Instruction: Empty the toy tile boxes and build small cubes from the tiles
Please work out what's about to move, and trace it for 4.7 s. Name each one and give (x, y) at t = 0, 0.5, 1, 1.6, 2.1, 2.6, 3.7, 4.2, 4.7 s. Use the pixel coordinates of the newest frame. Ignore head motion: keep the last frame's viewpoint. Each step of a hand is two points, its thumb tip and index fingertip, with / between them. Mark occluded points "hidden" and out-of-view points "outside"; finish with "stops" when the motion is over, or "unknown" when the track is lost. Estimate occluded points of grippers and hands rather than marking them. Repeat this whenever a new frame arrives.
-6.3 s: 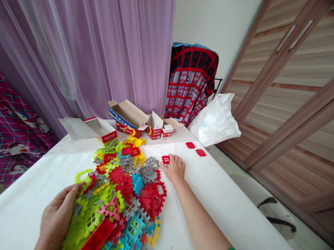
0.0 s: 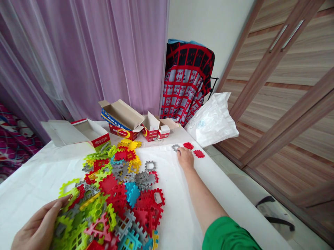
gray square frame tile: (150, 166) (150, 166) (150, 166) (151, 166) (155, 165) (165, 159) (165, 158) (169, 158) (168, 158)
right hand: (179, 151)/(177, 150) (177, 151)/(175, 150) (160, 162)/(156, 158) (151, 172)/(149, 164) (157, 165)/(153, 159) (170, 153)/(170, 157) (164, 158)/(165, 153) (175, 162)/(166, 155) (168, 162)/(170, 156)

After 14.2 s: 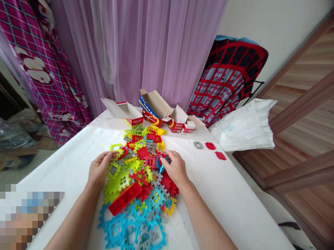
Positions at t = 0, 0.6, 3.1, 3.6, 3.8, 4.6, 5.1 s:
small blue square tile: (163, 165) (164, 164) (186, 143) stops
right hand: (162, 159)/(161, 152) (169, 166)/(165, 156) (189, 147)/(190, 145) (185, 145)/(190, 145) (185, 146)/(189, 145) (186, 146)/(186, 145) (177, 161)/(176, 154)

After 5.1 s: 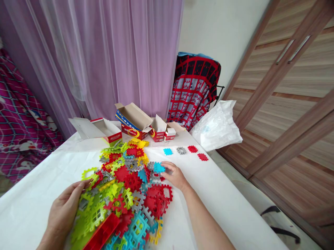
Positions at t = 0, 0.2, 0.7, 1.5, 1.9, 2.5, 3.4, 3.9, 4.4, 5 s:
small blue square tile: (159, 167) (167, 160) (172, 171) (177, 167) (177, 165) (170, 151) stops
right hand: (161, 173)/(160, 165) (170, 163)/(167, 163) (175, 168)/(176, 164) (178, 172)/(182, 165) (178, 170)/(181, 166) (170, 154)/(174, 152) stops

